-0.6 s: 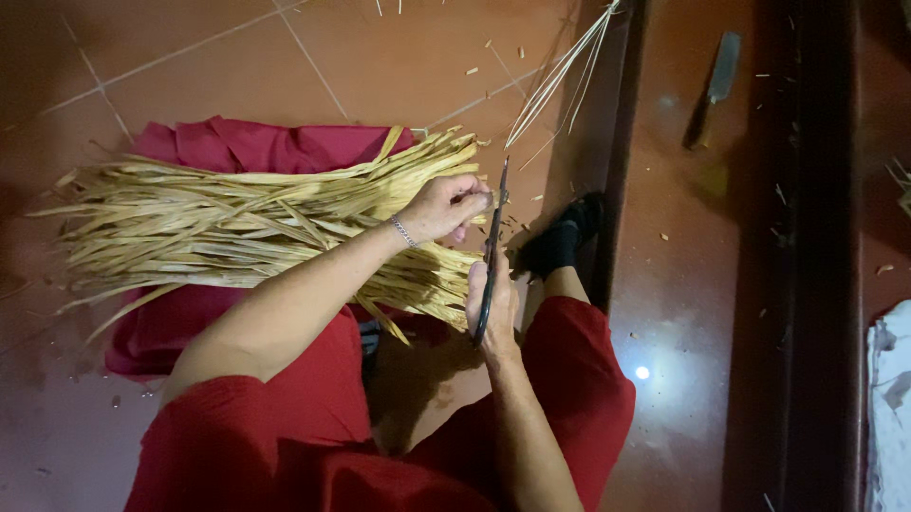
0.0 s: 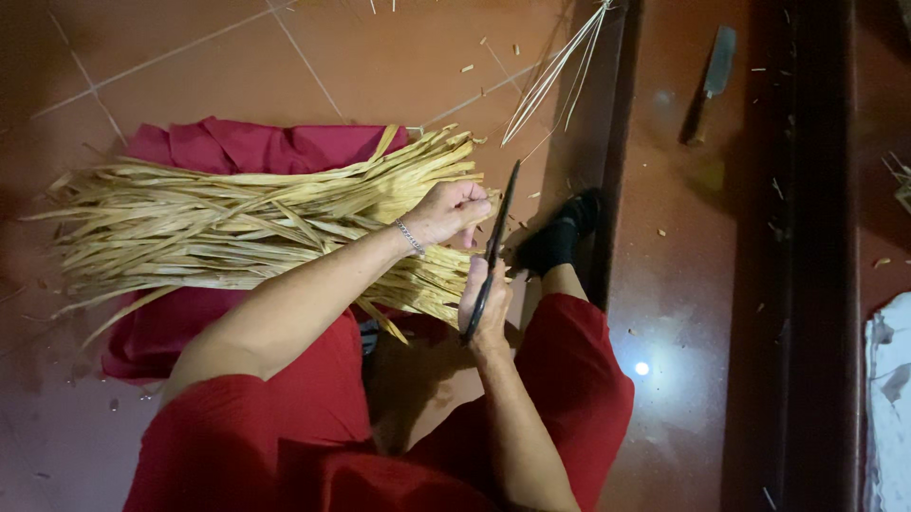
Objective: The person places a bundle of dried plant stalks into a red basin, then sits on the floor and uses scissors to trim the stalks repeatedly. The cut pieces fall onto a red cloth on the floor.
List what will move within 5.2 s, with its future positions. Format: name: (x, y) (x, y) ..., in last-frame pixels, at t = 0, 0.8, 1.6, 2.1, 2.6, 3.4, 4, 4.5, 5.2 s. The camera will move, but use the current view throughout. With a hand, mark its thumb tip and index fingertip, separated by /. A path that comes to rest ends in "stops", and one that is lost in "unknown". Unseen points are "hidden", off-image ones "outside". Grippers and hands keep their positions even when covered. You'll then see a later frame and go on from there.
black scissors: (491, 259) (538, 260) (520, 247) (499, 245) (508, 248) (508, 258) (556, 275) (552, 274) (500, 256)
dried plant stalk: hidden hidden (468, 171) (478, 188) (476, 192) (482, 199) hidden hidden hidden
dried plant stalk: hidden hidden hidden hidden hidden hidden hidden (472, 201) (491, 212)
left hand: (487, 208)/(485, 214) (402, 175)/(407, 168) (461, 171)/(458, 168) (471, 195)/(471, 181) (468, 178)/(462, 175) (479, 206)/(477, 197) (431, 225)/(439, 219) (461, 213)/(471, 198) (494, 209)/(496, 204)
right hand: (480, 260)/(483, 258) (527, 259)/(528, 249) (512, 251)/(507, 244) (490, 259)/(495, 241) (503, 253)/(500, 247) (498, 263)/(493, 259) (569, 272)/(538, 266) (544, 274)/(524, 269) (487, 271)/(503, 248)

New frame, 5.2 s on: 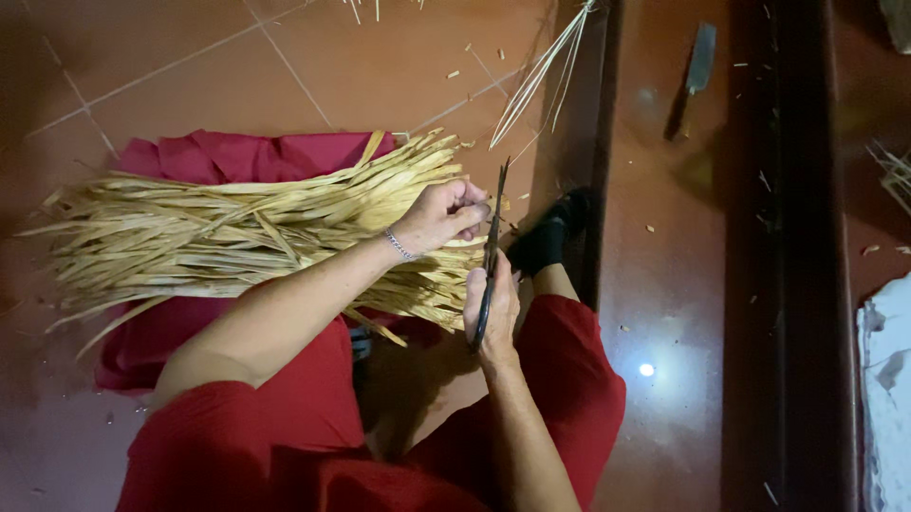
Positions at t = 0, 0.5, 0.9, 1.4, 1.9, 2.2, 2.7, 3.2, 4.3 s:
black scissors: (491, 256) (500, 249) (534, 214) (540, 223) (512, 244) (558, 255) (541, 257) (502, 260) (480, 254)
dried plant stalk: (481, 213) (492, 204) (533, 169) (535, 168) (506, 208) hidden hidden hidden hidden
dried plant stalk: hidden hidden hidden hidden hidden hidden hidden (462, 179) (473, 198)
left hand: (483, 210)/(485, 205) (499, 197)/(498, 200) (537, 164)/(532, 170) (539, 164)/(533, 172) (507, 207)/(506, 215) (463, 261)/(491, 240) (404, 174)/(405, 165) (465, 187)/(466, 178) (475, 198)/(475, 197)
right hand: (478, 271)/(494, 248) (490, 252)/(493, 251) (519, 207)/(516, 210) (528, 215)/(527, 217) (503, 248)/(496, 248) (572, 252)/(536, 250) (531, 261)/(522, 258) (494, 265)/(492, 253) (477, 263)/(465, 259)

